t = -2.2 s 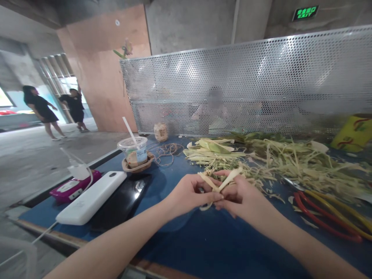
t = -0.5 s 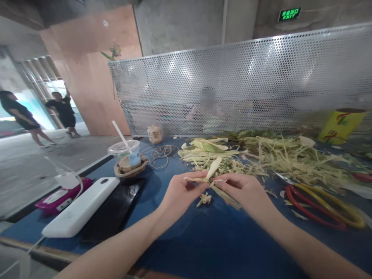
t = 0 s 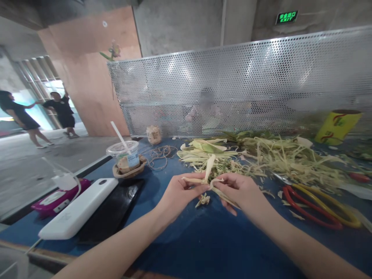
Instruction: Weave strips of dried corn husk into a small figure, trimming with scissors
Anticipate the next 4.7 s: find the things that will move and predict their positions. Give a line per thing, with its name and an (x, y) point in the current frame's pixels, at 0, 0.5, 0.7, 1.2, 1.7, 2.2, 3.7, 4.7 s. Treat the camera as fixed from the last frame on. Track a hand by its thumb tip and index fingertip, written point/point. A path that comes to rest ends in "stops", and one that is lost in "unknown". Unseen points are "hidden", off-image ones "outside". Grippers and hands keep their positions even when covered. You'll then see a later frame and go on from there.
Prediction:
knotted pale corn husk strips: (208, 183) (203, 184) (207, 187) (213, 189) (211, 186) (205, 192) (214, 207) (215, 203)
left hand: (212, 187)/(211, 178) (210, 187)/(211, 180) (214, 194)/(215, 190) (216, 197)/(220, 202) (212, 184)/(219, 205) (205, 180)/(221, 202) (217, 222)/(225, 222) (220, 218)/(228, 218)
right hand: (212, 181)/(215, 188) (219, 190)/(209, 188) (215, 192)/(216, 194) (212, 189)/(218, 183) (219, 190)/(216, 190) (221, 194)/(208, 194) (219, 204)/(220, 221) (223, 206)/(228, 218)

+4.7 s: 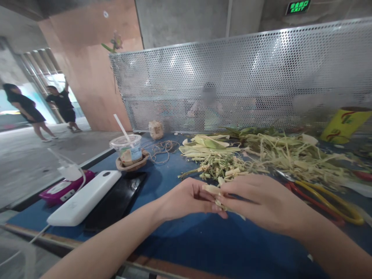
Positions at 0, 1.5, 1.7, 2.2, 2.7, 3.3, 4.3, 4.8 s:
knotted pale corn husk strips: (217, 196) (221, 192) (222, 189) (223, 187) (219, 186) (225, 177) (218, 177) (221, 176)
left hand: (223, 210)/(230, 211) (217, 204)/(223, 197) (219, 203)/(224, 195) (213, 191)/(222, 167) (210, 191)/(200, 148) (216, 187)/(194, 146) (218, 189)/(195, 153) (222, 186)/(203, 158)
right hand: (226, 199)/(230, 210) (221, 198)/(208, 180) (218, 199)/(207, 179) (217, 195)/(212, 168) (213, 199)/(206, 180) (219, 183)/(212, 177) (214, 184)/(210, 181) (218, 182)/(210, 179)

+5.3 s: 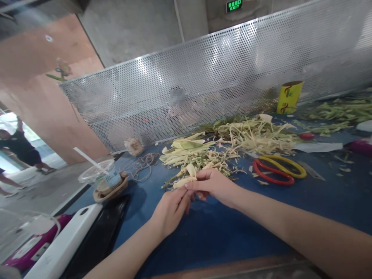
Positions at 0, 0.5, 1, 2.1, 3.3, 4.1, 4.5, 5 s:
knotted pale corn husk strips: (191, 179) (194, 179) (194, 179) (192, 183) (184, 186) (187, 192) (190, 189) (189, 188)
left hand: (191, 191)/(191, 208) (195, 190)/(189, 209) (184, 184)/(184, 201) (193, 191)/(190, 206) (190, 191)/(186, 188) (190, 190)/(188, 196) (190, 193)/(191, 180) (188, 190)/(176, 167)
right hand: (186, 187)/(191, 191) (185, 185)/(189, 183) (186, 186)/(189, 184) (185, 189)/(190, 184) (192, 188)/(190, 177) (190, 181)/(194, 182) (190, 172)/(193, 177) (188, 202)/(181, 187)

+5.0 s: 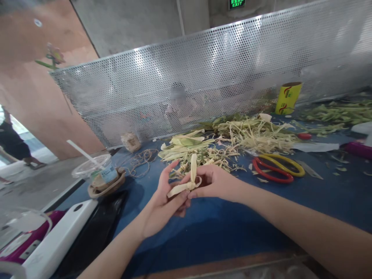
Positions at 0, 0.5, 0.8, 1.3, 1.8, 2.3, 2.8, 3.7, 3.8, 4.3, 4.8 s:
knotted pale corn husk strips: (191, 184) (195, 179) (192, 178) (195, 182) (197, 174) (196, 179) (190, 175) (185, 184) (185, 185) (182, 181) (188, 187)
left hand: (190, 187)/(177, 162) (192, 187)/(172, 158) (192, 187)/(178, 162) (185, 184)/(177, 204) (177, 183)/(175, 200) (195, 191)/(187, 209) (190, 188)/(187, 177) (191, 185)/(189, 191) (189, 185)/(187, 194) (187, 180)/(186, 184) (191, 185)/(190, 194)
right hand: (190, 198)/(182, 183) (188, 185)/(191, 183) (190, 179)/(193, 178) (189, 184)/(194, 185) (192, 174)/(195, 175) (190, 183)/(196, 179) (190, 178)/(195, 173) (194, 193)/(203, 199) (196, 193)/(206, 198) (195, 187)/(207, 195) (193, 175)/(208, 189)

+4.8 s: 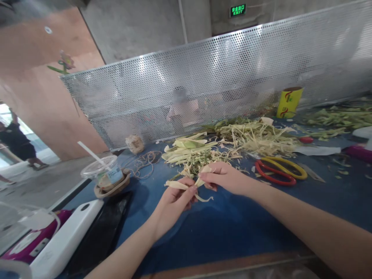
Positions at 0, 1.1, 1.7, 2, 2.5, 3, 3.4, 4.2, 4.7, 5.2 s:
left hand: (197, 186)/(196, 194) (190, 176)/(191, 167) (189, 178)/(193, 171) (190, 178)/(191, 169) (206, 190)/(194, 167) (205, 191)/(198, 172) (200, 189)/(192, 170) (198, 187)/(197, 191) (201, 189)/(198, 196) (202, 190)/(201, 195)
right hand: (199, 176)/(213, 189) (192, 193)/(191, 193) (190, 189)/(195, 194) (189, 189)/(197, 193) (191, 183)/(197, 189) (192, 182)/(199, 187) (196, 181)/(196, 173) (195, 182)/(193, 174) (198, 187)/(201, 187) (197, 179)/(211, 189)

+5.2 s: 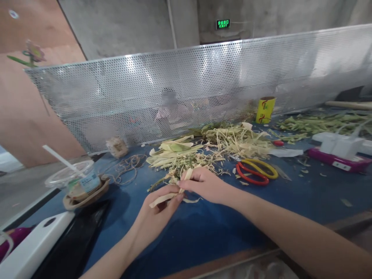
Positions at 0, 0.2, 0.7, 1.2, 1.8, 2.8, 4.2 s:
knotted pale corn husk strips: (180, 193) (180, 195) (175, 190) (180, 193) (174, 188) (180, 178) (178, 184)
left hand: (183, 194)/(183, 199) (183, 196)/(184, 202) (171, 183)/(178, 177) (174, 186)/(183, 214) (168, 180)/(180, 180) (178, 189)/(181, 182) (177, 195)/(178, 192)
right hand: (179, 183)/(193, 193) (179, 184)/(194, 193) (175, 183)/(182, 184) (175, 199)/(177, 198) (176, 193)/(176, 179) (183, 169)/(185, 169) (182, 190)/(179, 187)

